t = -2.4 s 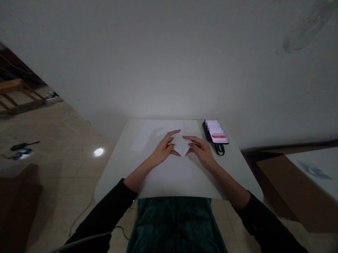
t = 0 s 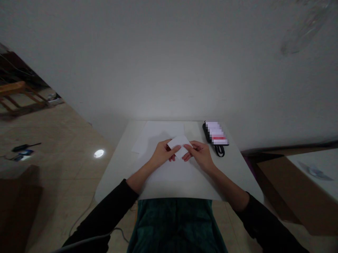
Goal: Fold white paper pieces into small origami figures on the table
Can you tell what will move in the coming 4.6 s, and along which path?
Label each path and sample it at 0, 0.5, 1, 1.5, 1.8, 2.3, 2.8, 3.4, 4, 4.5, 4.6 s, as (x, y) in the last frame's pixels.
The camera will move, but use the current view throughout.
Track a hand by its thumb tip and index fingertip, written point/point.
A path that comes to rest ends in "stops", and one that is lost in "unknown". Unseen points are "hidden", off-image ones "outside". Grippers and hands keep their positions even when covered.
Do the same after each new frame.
left hand: (180, 146)/(178, 149) (182, 148)/(180, 152) (182, 148)/(178, 151) (180, 157)/(173, 128) (179, 160)/(182, 145) (176, 151)/(178, 142) (177, 146)/(176, 143) (175, 143)/(173, 145) (176, 144)/(167, 146) (181, 147)/(179, 141) (180, 146)/(179, 142)
right hand: (184, 146)/(183, 148) (184, 147)/(185, 151) (186, 145)/(186, 149) (185, 145)/(187, 150) (184, 147)/(184, 144) (182, 150)/(184, 143) (184, 148)/(184, 145) (187, 144)/(188, 145) (188, 144)/(190, 147) (184, 147)/(188, 147) (183, 148)/(187, 146)

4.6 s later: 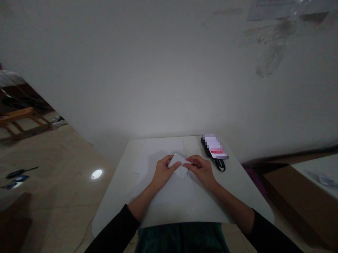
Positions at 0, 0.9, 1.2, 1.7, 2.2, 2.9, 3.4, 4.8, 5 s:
small folded white origami paper: (180, 165) (177, 166) (178, 168) (180, 167) (180, 167) (180, 160) (181, 157) (181, 158) (180, 160)
left hand: (181, 163)/(179, 159) (180, 162)/(178, 162) (180, 164)/(179, 164) (179, 168)/(180, 166) (181, 166)/(181, 166) (175, 160)/(176, 159) (176, 164)/(176, 159) (181, 162)/(178, 156) (181, 163)/(179, 167)
right hand: (184, 165)/(187, 163) (184, 163)/(185, 162) (182, 167)/(180, 167) (186, 163)/(183, 165) (180, 165)/(180, 163) (188, 163)/(186, 161) (187, 165)/(186, 160) (188, 159)/(193, 157) (186, 163)/(190, 160)

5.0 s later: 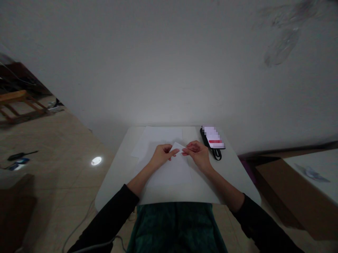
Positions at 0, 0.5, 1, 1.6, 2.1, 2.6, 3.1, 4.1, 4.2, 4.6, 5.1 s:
left hand: (179, 150)/(176, 154) (181, 154)/(178, 156) (179, 155)/(175, 158) (174, 148)/(170, 148) (173, 147)/(170, 148) (172, 143)/(169, 143) (176, 146)/(171, 151) (172, 142)/(172, 140) (172, 142)/(172, 141) (170, 142)/(169, 143) (170, 141)/(169, 143)
right hand: (183, 150)/(188, 148) (181, 153)/(184, 151) (180, 152)/(183, 160) (186, 146)/(186, 153) (185, 147)/(185, 152) (179, 148)/(179, 152) (175, 151)/(174, 153) (176, 152)/(177, 155) (176, 152)/(177, 156) (176, 153)/(177, 156) (178, 151)/(177, 151)

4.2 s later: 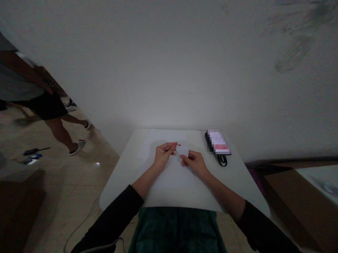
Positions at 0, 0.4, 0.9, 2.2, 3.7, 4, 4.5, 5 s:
small folded white origami paper: (181, 151) (181, 151) (179, 154) (185, 151) (180, 158) (182, 154) stops
left hand: (177, 145)/(177, 144) (176, 145)/(174, 146) (175, 145)/(174, 146) (185, 153)/(186, 149) (186, 155)/(189, 151) (183, 156)/(186, 149) (181, 152)/(185, 146) (183, 152)/(184, 143)
right hand: (180, 156)/(182, 160) (180, 157)/(181, 159) (183, 155)/(182, 155) (185, 153)/(184, 150) (184, 157)/(179, 158) (180, 159)/(183, 147) (188, 155)/(187, 148) (189, 153)/(185, 153)

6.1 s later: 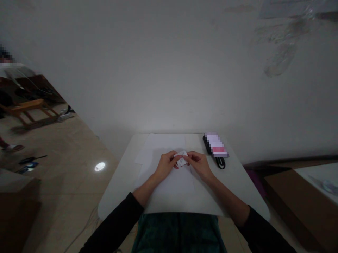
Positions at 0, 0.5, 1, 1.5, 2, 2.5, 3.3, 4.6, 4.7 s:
right hand: (184, 157)/(183, 157) (183, 160)/(184, 162) (182, 159)/(182, 161) (187, 155)/(187, 157) (182, 158)/(185, 165) (184, 156)/(188, 166) (184, 159)/(183, 160) (186, 157)/(185, 158) (187, 157)/(186, 159)

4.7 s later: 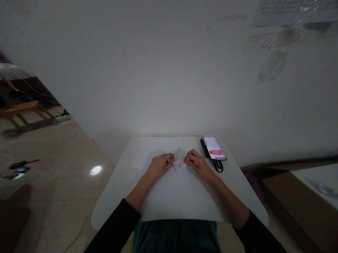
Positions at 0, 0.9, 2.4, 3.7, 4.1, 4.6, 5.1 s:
left hand: (175, 161)/(175, 160) (176, 169)/(174, 161) (176, 166)/(176, 158) (175, 163)/(174, 162) (174, 162)/(174, 162) (175, 166)/(172, 167) (177, 164)/(179, 164)

